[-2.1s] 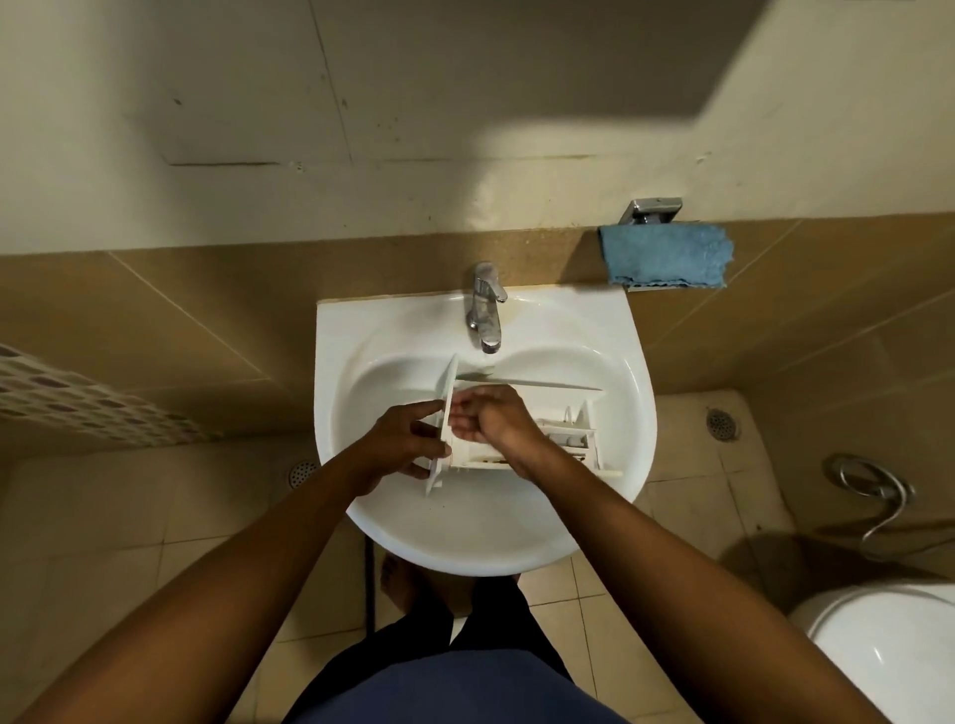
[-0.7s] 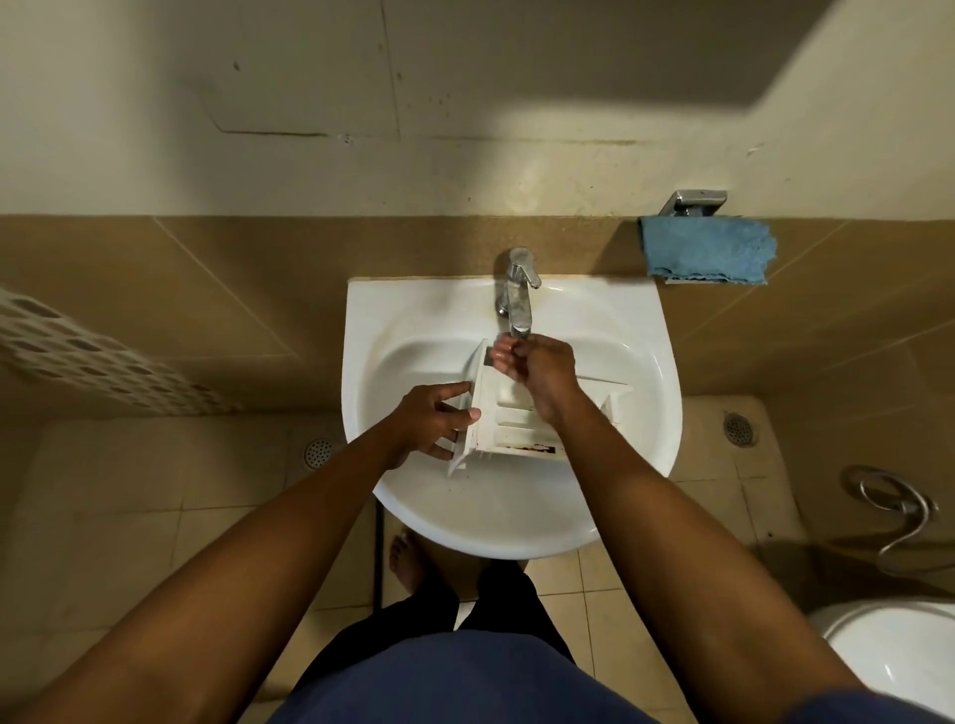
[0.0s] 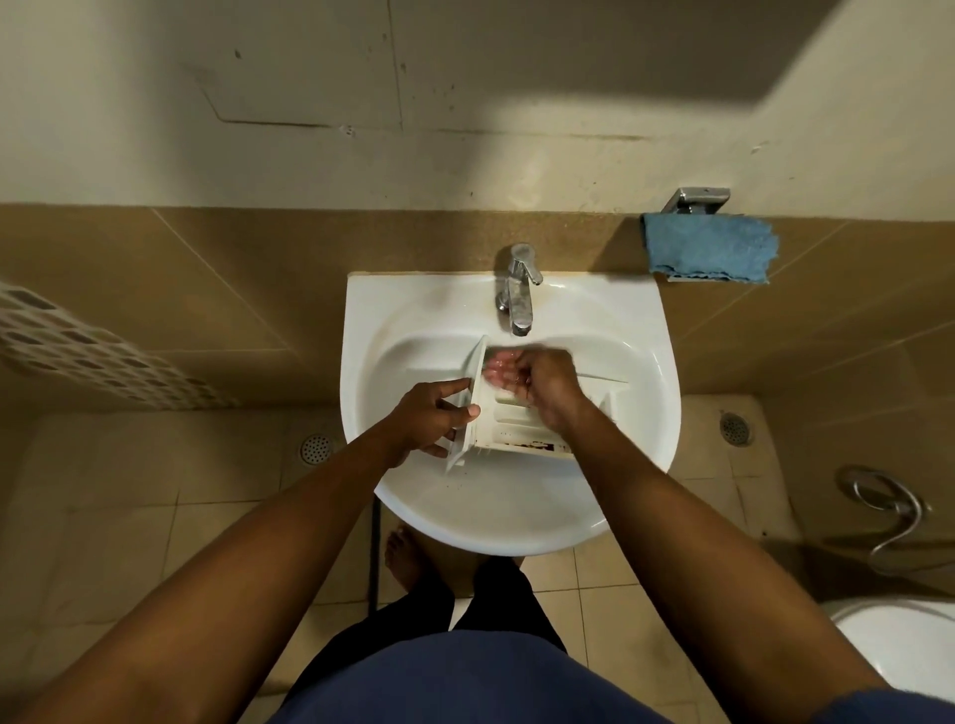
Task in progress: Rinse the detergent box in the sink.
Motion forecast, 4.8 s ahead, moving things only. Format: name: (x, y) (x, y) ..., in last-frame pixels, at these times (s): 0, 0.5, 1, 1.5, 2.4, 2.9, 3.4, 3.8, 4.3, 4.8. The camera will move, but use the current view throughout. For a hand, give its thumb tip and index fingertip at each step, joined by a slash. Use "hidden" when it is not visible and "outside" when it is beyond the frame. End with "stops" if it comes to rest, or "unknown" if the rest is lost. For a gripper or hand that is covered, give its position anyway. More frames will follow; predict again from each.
right hand: (522, 373)/(497, 366) (488, 424)/(471, 418) (487, 443)/(467, 433) (490, 441)/(476, 433) (496, 398)/(480, 385) (499, 378)/(488, 360) (528, 313)/(499, 310) (511, 363)/(493, 363) (502, 403)/(480, 400) (512, 441)/(487, 419)

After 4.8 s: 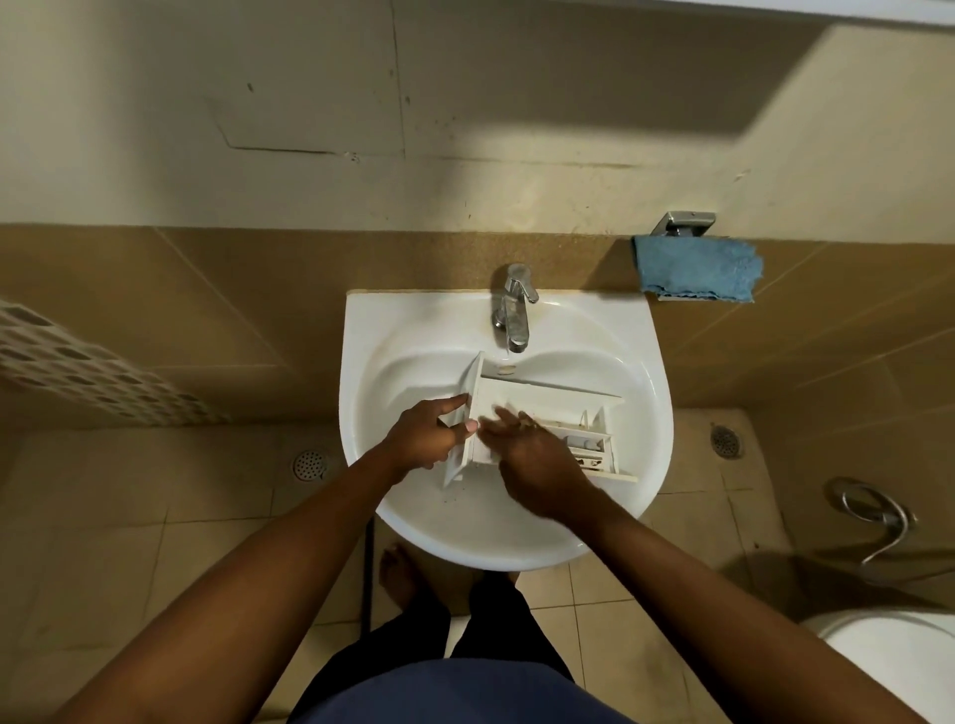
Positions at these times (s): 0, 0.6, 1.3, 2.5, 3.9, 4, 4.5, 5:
right hand: (510, 457)/(485, 435) (522, 488)/(487, 451) (517, 362)/(507, 351) (498, 424)/(485, 411) (517, 366)/(493, 369) (507, 399)/(485, 410) (509, 427)/(487, 429) (490, 440)/(472, 431)

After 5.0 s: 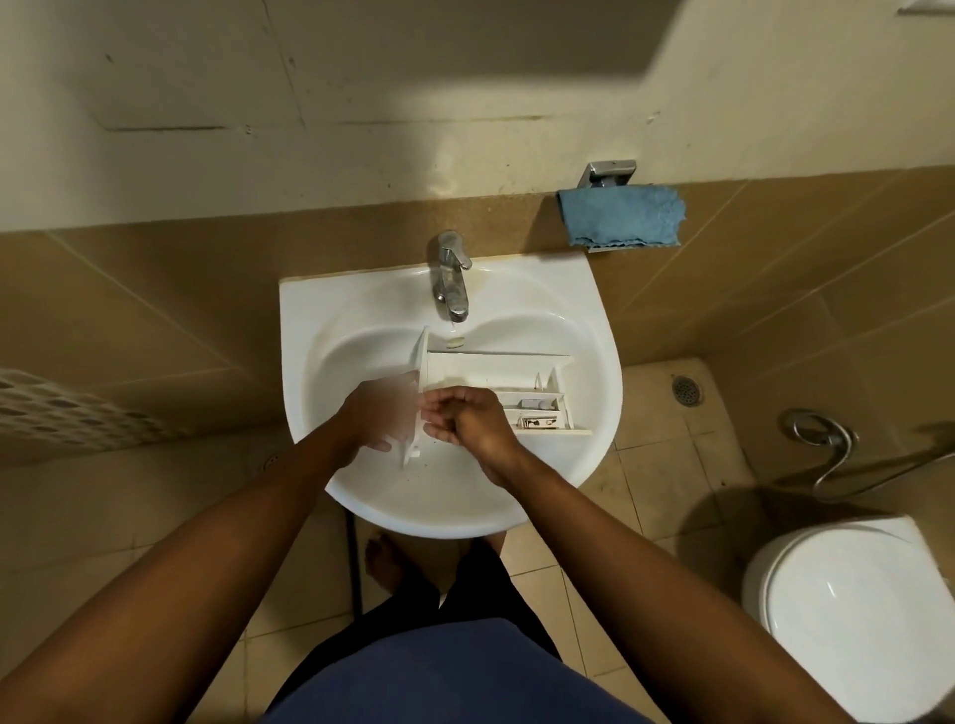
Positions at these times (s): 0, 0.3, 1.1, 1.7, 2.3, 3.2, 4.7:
right hand: (442, 412)/(423, 405) (471, 339)/(453, 332) (440, 391)/(426, 406) (449, 422)/(423, 394) (461, 409)/(460, 404) (445, 431)/(446, 412) (449, 372)/(456, 374)

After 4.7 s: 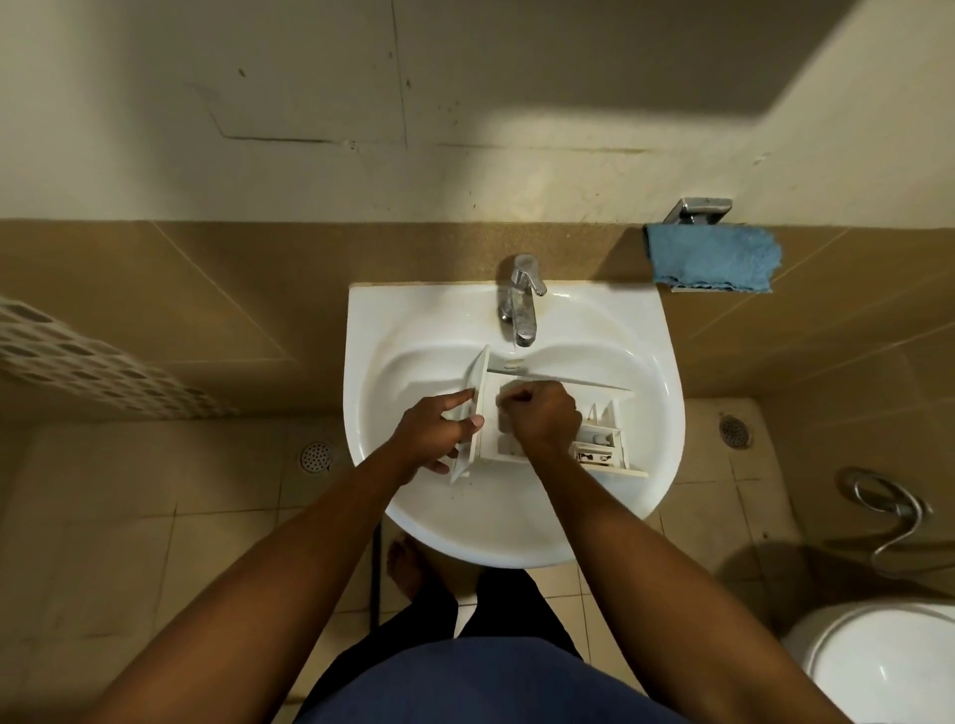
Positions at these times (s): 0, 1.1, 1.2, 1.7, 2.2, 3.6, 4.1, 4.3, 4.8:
right hand: (507, 393)/(512, 395) (494, 443)/(518, 448) (494, 442)/(521, 446) (490, 411)/(517, 410) (495, 478)/(498, 452) (500, 476)/(506, 455) (504, 463)/(504, 446) (504, 467)/(499, 449) (500, 468)/(495, 453)

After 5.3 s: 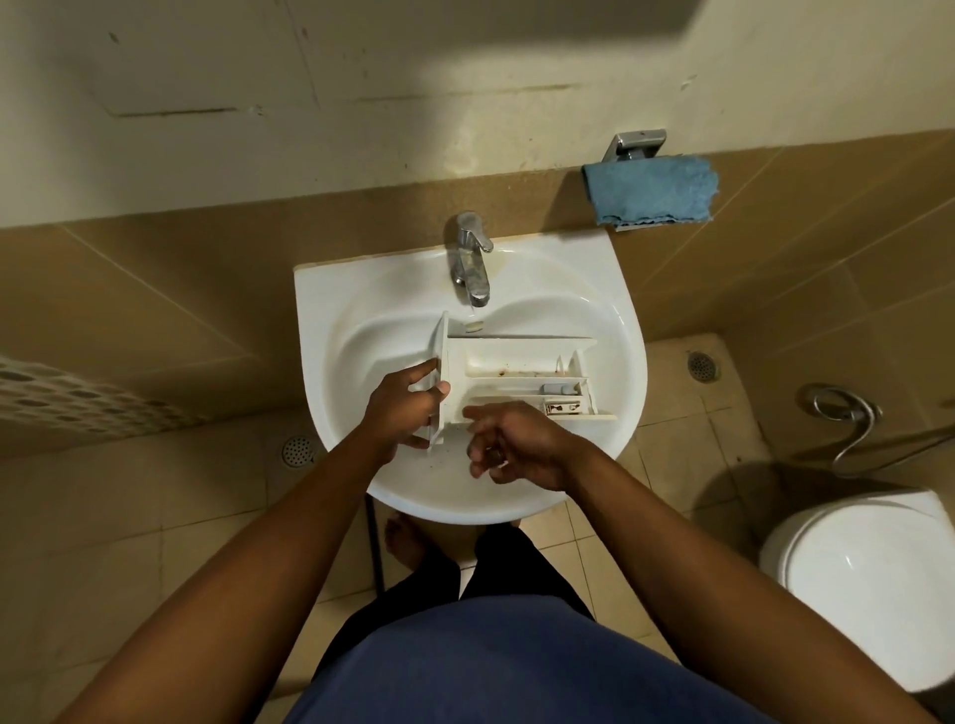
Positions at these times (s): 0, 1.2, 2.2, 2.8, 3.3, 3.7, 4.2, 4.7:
left hand: (446, 379)/(437, 356) (444, 380)/(435, 357) (446, 381)/(436, 357) (443, 381)/(434, 357) (446, 380)/(437, 356) (442, 384)/(439, 345) (441, 384)/(436, 347) (450, 355)/(438, 337)
right hand: (476, 430)/(463, 424) (501, 420)/(500, 413) (544, 429)/(531, 415) (475, 301)/(464, 302) (477, 291)/(459, 296) (485, 311)/(468, 318) (472, 319)/(467, 314) (473, 308)/(465, 300)

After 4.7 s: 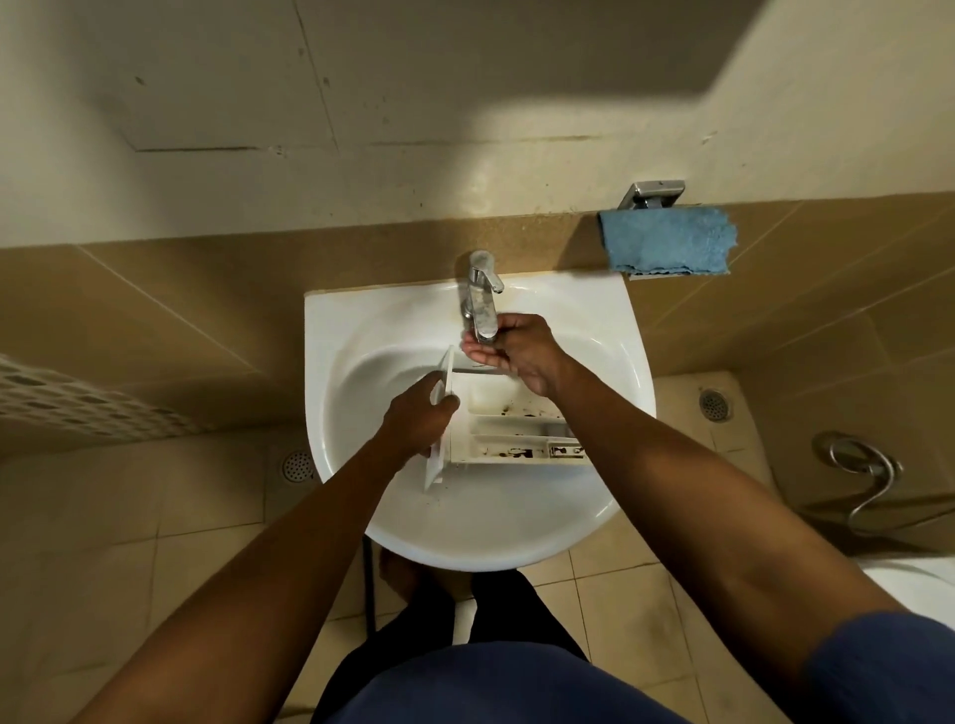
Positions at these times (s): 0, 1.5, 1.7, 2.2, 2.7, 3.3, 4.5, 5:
left hand: (454, 393)/(444, 373) (443, 395)/(426, 370) stops
right hand: (481, 346)/(474, 337) (497, 415)/(503, 417) (467, 425)/(468, 414) (524, 400)/(532, 413) (514, 421)/(529, 420) (488, 348)/(488, 338) (495, 420)/(478, 412) (499, 413)/(500, 422)

